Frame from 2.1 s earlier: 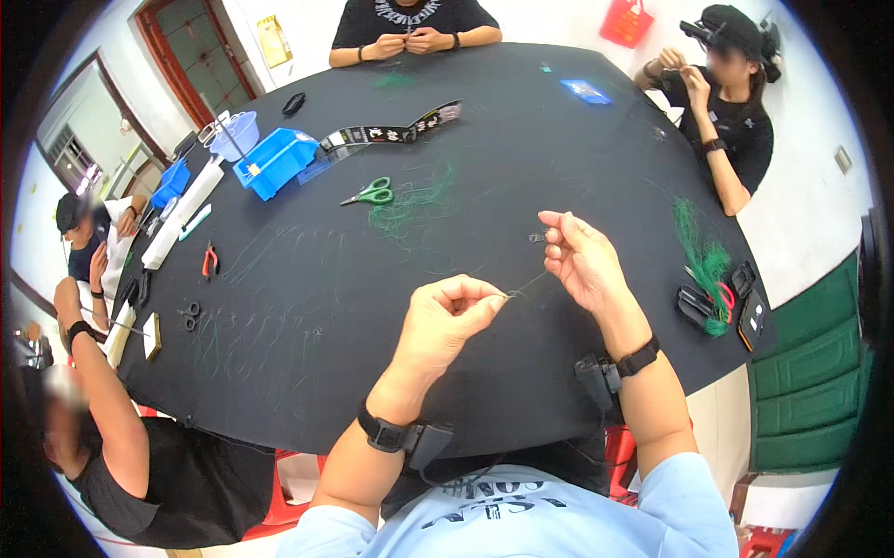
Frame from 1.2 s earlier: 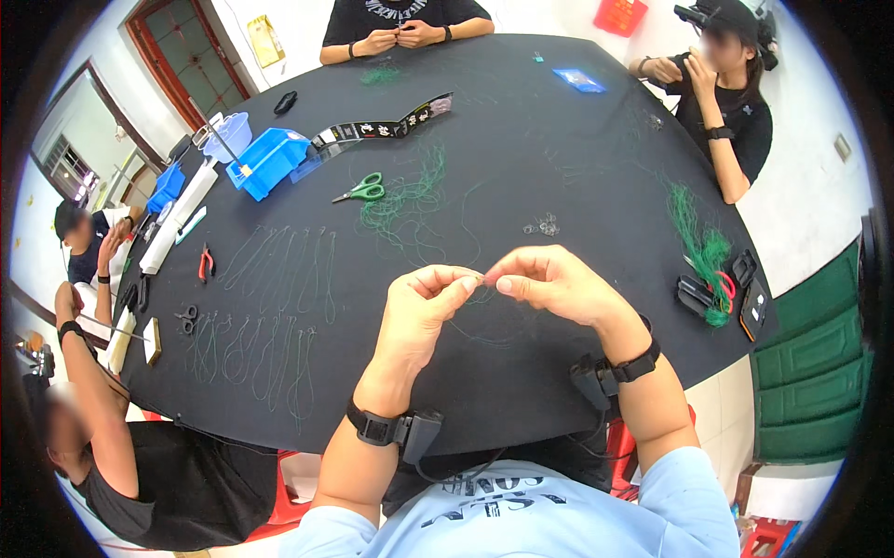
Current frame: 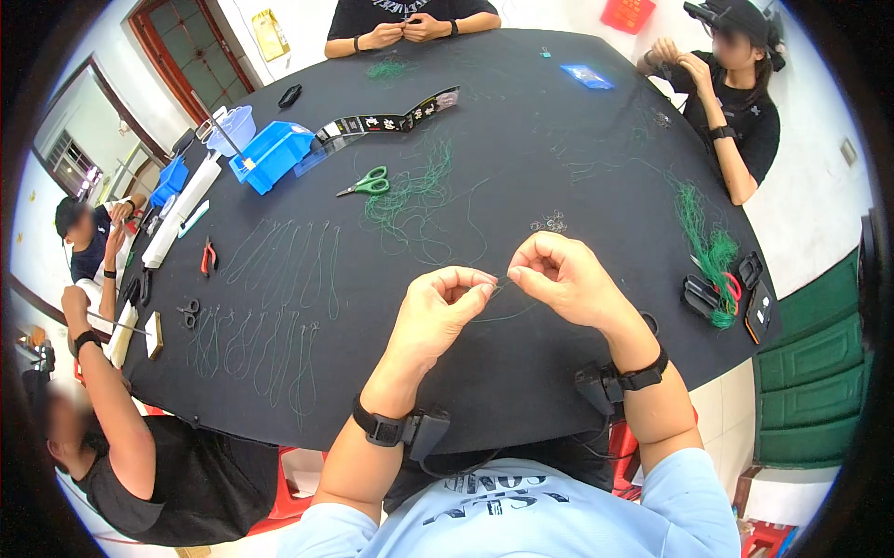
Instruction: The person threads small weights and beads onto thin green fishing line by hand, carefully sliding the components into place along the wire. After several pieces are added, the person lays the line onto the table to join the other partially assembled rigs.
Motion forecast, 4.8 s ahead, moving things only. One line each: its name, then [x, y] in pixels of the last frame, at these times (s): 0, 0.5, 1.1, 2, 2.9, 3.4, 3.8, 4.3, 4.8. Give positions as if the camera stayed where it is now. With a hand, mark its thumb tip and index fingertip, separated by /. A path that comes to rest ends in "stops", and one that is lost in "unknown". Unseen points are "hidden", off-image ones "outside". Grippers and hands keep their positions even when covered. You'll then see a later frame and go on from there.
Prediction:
green fishing line with hook: [500, 285] [488, 282] [475, 282] [476, 279] [481, 277] [468, 273] [471, 275] [492, 276] [492, 281]
left hand: [489, 288]/[493, 284] [478, 276]/[479, 273] [467, 268]/[467, 266] [468, 265]/[469, 265] [466, 266]/[470, 263] [455, 258]/[466, 257] [464, 264]/[464, 262] [484, 276]/[482, 273] [482, 277]/[478, 268]
right hand: [514, 275]/[519, 273] [495, 283]/[495, 283] [488, 288]/[495, 286] [484, 288]/[490, 285] [500, 270]/[503, 268] [479, 278]/[482, 273] [485, 289]/[488, 279] [502, 267]/[505, 264] [503, 261]/[505, 255]

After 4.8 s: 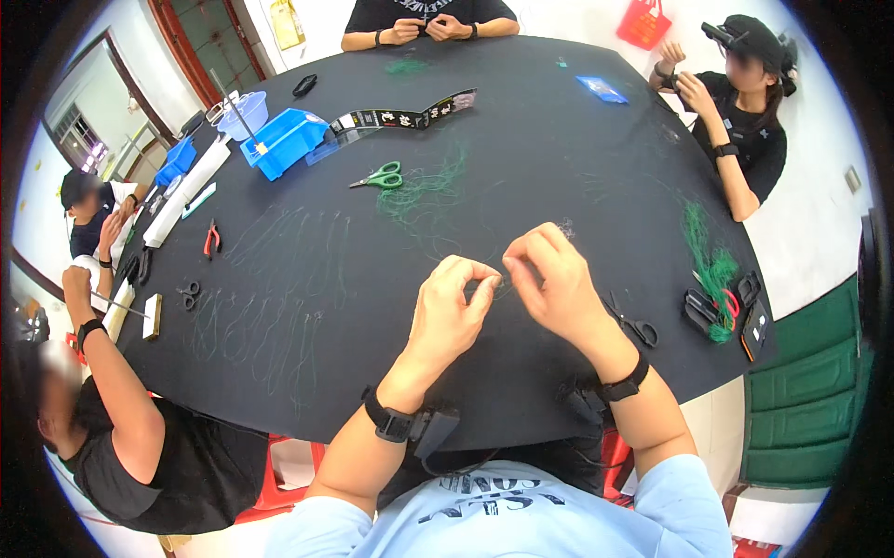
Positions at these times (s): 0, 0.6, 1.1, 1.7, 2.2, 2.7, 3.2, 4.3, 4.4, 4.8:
green fishing line with hook: [501, 282] [492, 279] [510, 284] [484, 284] [483, 283] [486, 283] [491, 280] [483, 276] [483, 277] [493, 286]
left hand: [491, 277]/[488, 269] [484, 262]/[487, 262] [505, 287]/[503, 282] [478, 269]/[477, 268] [479, 270]/[478, 267] [478, 272]/[478, 271] [480, 274]/[478, 271] [471, 267]/[469, 267] [471, 267]/[469, 268] [478, 278]/[478, 274]
right hand: [515, 263]/[517, 257] [505, 276]/[508, 272] [516, 268]/[520, 260] [492, 294]/[493, 286] [486, 298]/[490, 294] [492, 290]/[495, 290] [496, 279]/[498, 278] [483, 293]/[483, 296] [483, 297]/[483, 298] [507, 277]/[506, 272]

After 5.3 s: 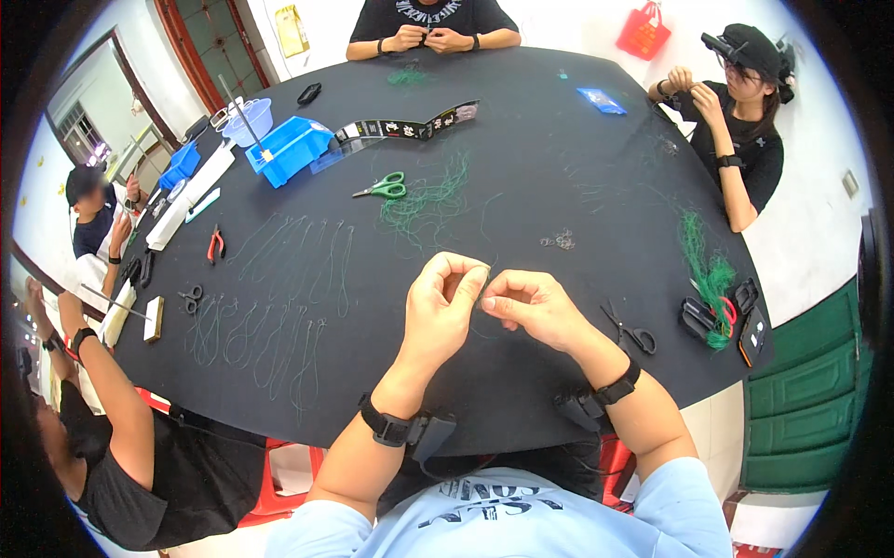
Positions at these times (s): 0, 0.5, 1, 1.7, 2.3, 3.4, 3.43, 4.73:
green fishing line with hook: [483, 286] [498, 278] [509, 273] [586, 253] [584, 258] [513, 281] [514, 281] [428, 261]
left hand: [481, 270]/[479, 274] [490, 276]/[488, 272] [495, 276]/[496, 273] [508, 292]/[509, 290] [497, 288]/[498, 286] [501, 286]/[506, 278] [502, 286]/[506, 278] [406, 322]/[396, 313]
right hand: [485, 307]/[485, 307] [508, 275]/[503, 273] [524, 273]/[527, 268] [688, 199]/[685, 198] [706, 214]/[704, 219] [516, 283]/[528, 285] [516, 284]/[527, 286] [458, 197]/[458, 204]

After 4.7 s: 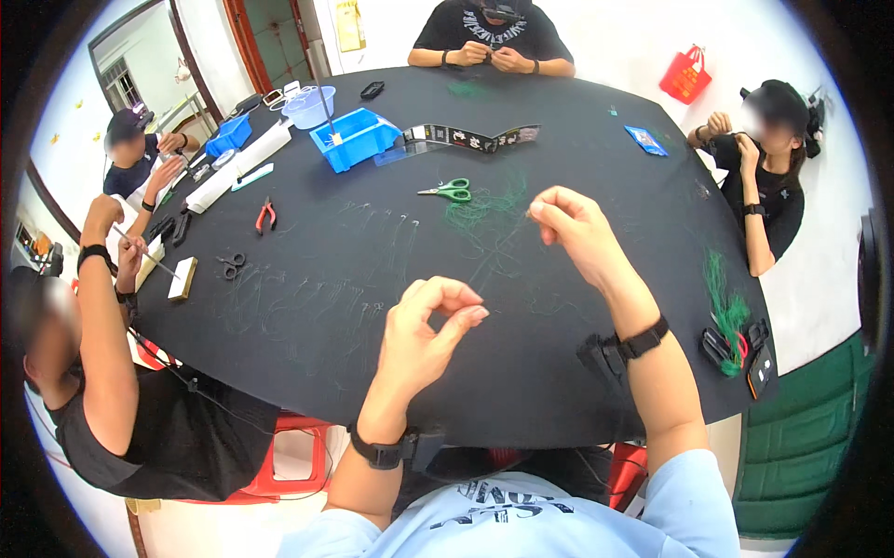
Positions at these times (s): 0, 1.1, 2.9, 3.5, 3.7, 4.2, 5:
green fishing line with hook: [503, 259] [425, 253] [418, 270] [414, 277] stops
left hand: [477, 312]/[470, 302] [449, 358]/[442, 308] [423, 309]/[419, 302] [425, 322]/[422, 314] [425, 321]/[422, 314] unknown
right hand: [534, 208]/[531, 215] [435, 217]/[438, 217] [436, 229]/[446, 228] [433, 242]/[440, 230] [435, 230]/[438, 229] [437, 230]/[433, 234] [424, 249]/[420, 241]

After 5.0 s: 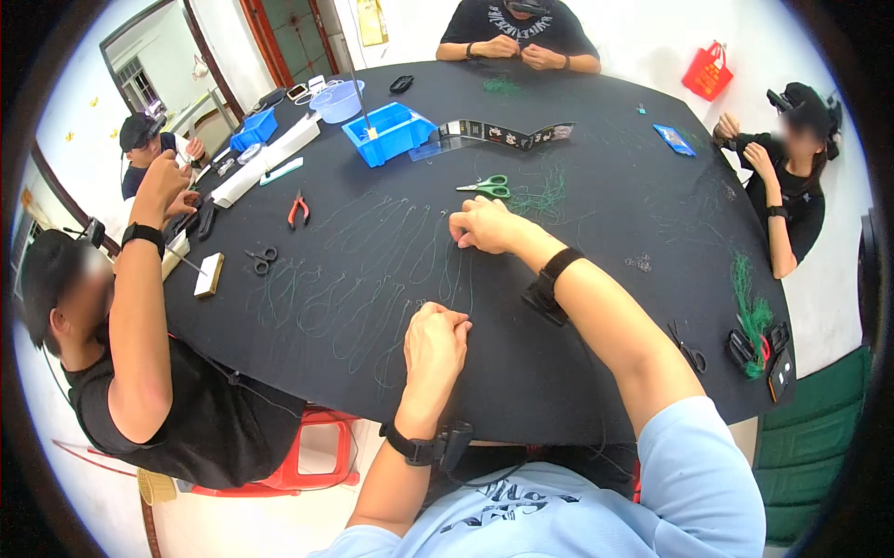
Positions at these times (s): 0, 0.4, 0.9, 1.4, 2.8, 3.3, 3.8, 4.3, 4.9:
green fishing line with hook: [465, 282] [466, 280] [466, 277] [463, 279] hidden [502, 269] stops
green fishing line: hidden hidden hidden hidden hidden hidden [644, 217] [662, 234] [634, 296]
left hand: [464, 323]/[461, 315] [464, 323]/[459, 316] [462, 320]/[460, 313] [468, 331]/[459, 321] outside outside outside outside [626, 306]/[631, 284]
right hand: [462, 245]/[457, 238] [468, 244]/[465, 237] [476, 238]/[474, 234] [473, 244]/[468, 238] [493, 226]/[478, 193] [587, 256]/[581, 229] [658, 242]/[658, 233] [666, 235]/[666, 233] [647, 298]/[629, 312]

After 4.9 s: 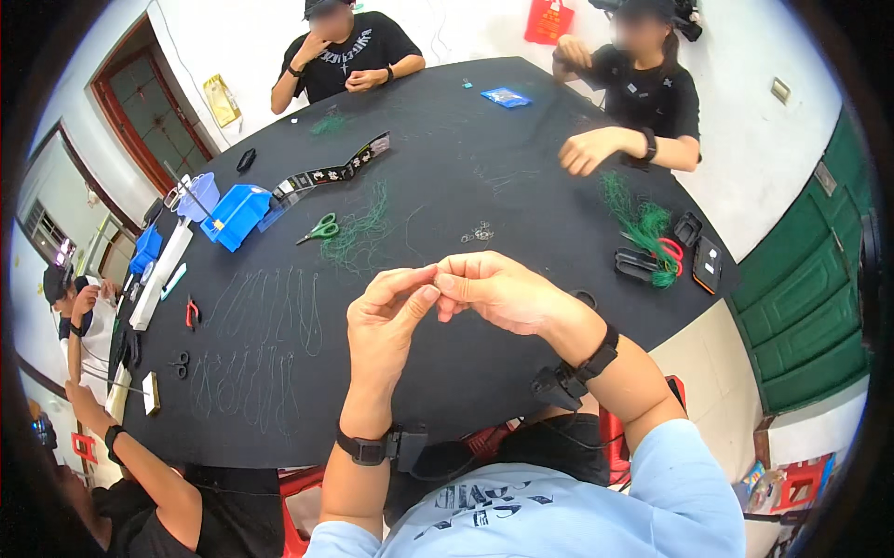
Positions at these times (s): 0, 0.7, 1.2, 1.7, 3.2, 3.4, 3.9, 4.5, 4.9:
green fishing line: [436, 279] [415, 311] [411, 331] [426, 335] [433, 330] [433, 329] [431, 321] [425, 307] [420, 318]
left hand: [431, 292]/[429, 270] [313, 241]/[319, 233] [383, 259]/[388, 249] [393, 260]/[399, 250] [427, 278]/[422, 267] [425, 274]/[429, 269] [427, 278]/[432, 281] [428, 272]/[430, 275] [419, 270]/[423, 272]
right hand: [441, 277]/[434, 297] [506, 355]/[490, 340] [472, 232]/[475, 228] [477, 233]/[481, 234] [439, 275]/[440, 268] [442, 272]/[441, 263] [442, 274]/[443, 265] [436, 265]/[439, 269] [440, 271]/[446, 306]

